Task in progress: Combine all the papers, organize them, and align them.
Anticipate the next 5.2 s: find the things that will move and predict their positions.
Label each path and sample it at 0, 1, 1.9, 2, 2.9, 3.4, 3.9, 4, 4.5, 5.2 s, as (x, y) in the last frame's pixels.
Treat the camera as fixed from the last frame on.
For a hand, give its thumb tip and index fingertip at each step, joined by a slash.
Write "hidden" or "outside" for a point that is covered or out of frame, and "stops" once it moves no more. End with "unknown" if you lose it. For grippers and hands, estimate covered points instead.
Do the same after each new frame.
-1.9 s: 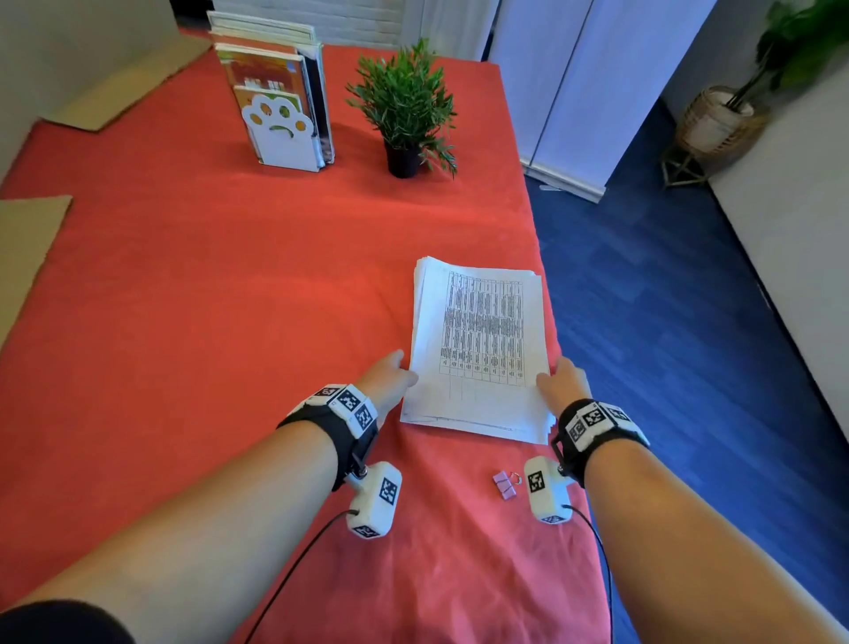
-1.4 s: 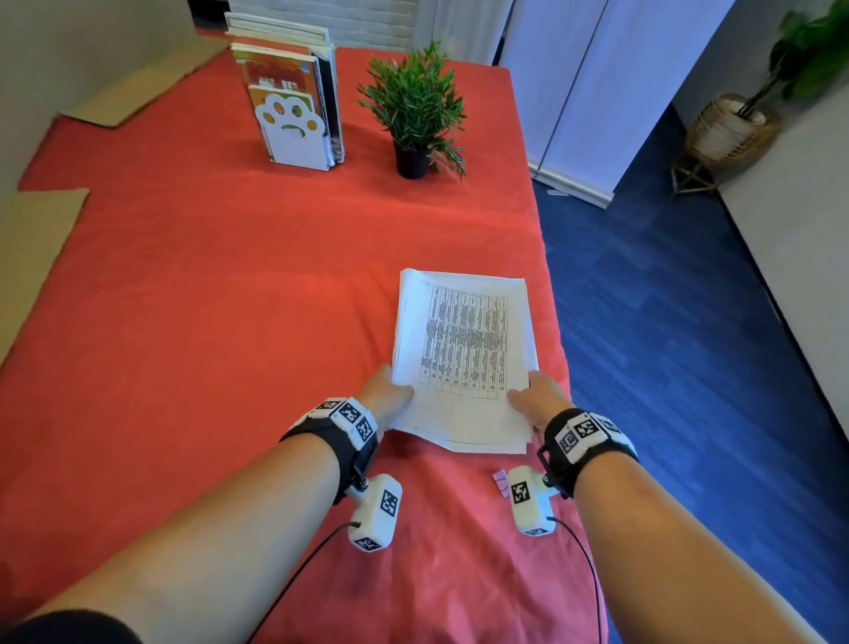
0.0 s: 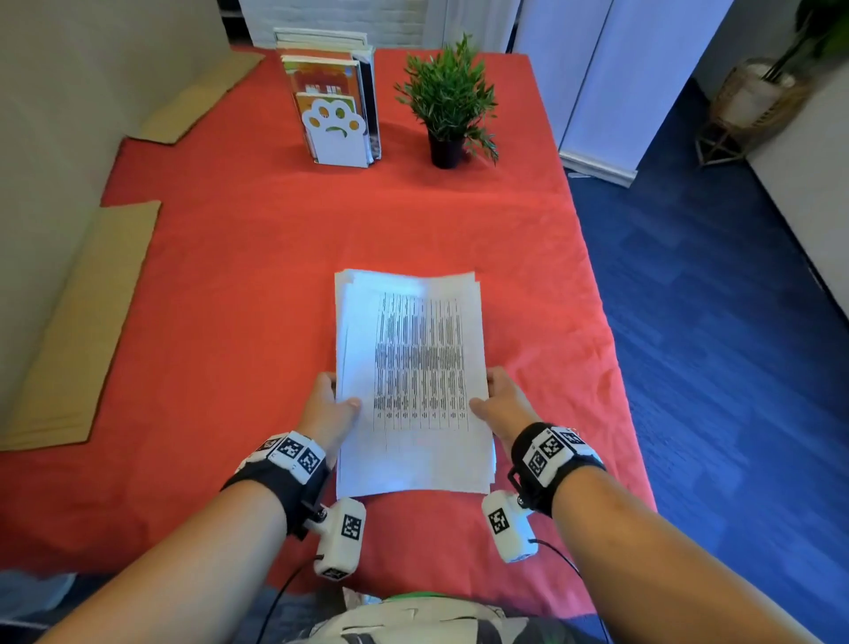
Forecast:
stack of printed papers: (413, 381) (409, 322) (405, 343) (403, 336) (408, 332) (401, 323) (394, 336) (398, 331) (399, 331) (399, 445)
left hand: (356, 396)/(349, 381) (346, 338)/(335, 306) (350, 339)/(320, 304) (348, 335)/(323, 301) (354, 322)/(339, 299) (361, 338)/(349, 299) (349, 323)/(340, 298) (350, 318)/(341, 296) (356, 334)/(349, 314) (350, 417)/(343, 423)
right hand: (474, 404)/(468, 384) (457, 347)/(461, 323) (454, 357)/(457, 323) (460, 350)/(463, 311) (458, 354)/(458, 323) (386, 333)/(351, 266) (482, 289)/(469, 249) (478, 294)/(478, 264) (463, 342)/(471, 337) (555, 440)/(565, 427)

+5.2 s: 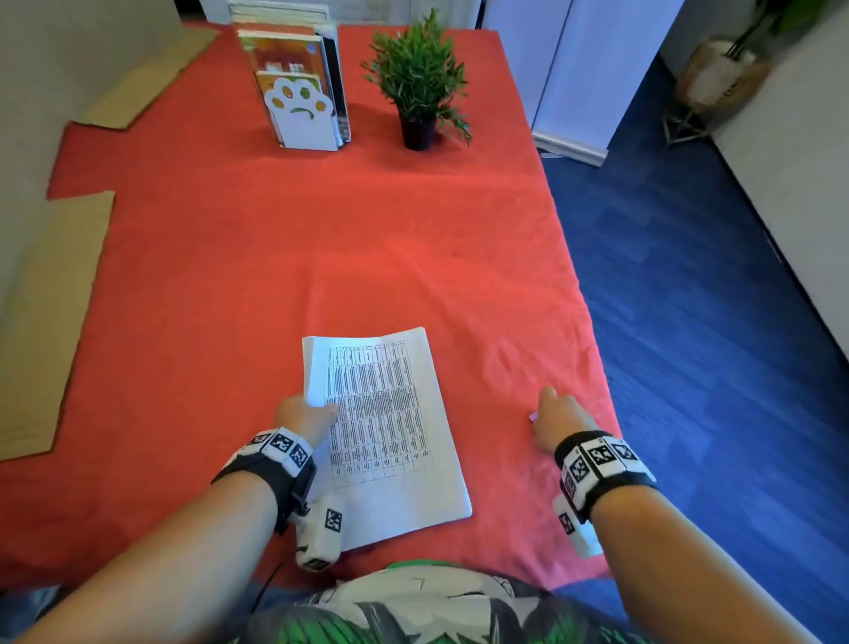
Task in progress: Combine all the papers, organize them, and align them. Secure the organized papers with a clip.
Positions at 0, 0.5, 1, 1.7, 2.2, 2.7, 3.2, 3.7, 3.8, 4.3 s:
stack of printed papers: (383, 433) (386, 440) (382, 447) (386, 445) (387, 447) (385, 435) (388, 432) (376, 419) (371, 400) (367, 323)
pink binder clip: (533, 417) (408, 420) (402, 430) (375, 341) (373, 350) (369, 337) (374, 334) (386, 327) (370, 308) (316, 244)
left hand: (332, 408)/(326, 415) (340, 414)/(332, 428) (323, 364)/(319, 328) (340, 355)/(340, 357) (339, 354)/(339, 358) (332, 348)/(334, 351) (339, 343)/(339, 348) (344, 327)/(343, 330) (331, 307)/(331, 315) (266, 261)/(239, 242)
right hand: (537, 418)/(546, 405) (416, 412)/(417, 415) (401, 417)/(394, 424) (372, 331)/(362, 330) (374, 335)/(361, 343) (384, 368)/(373, 368) (400, 373)/(365, 358) (387, 329)/(375, 281) (409, 308)/(410, 253) (438, 340)/(432, 339)

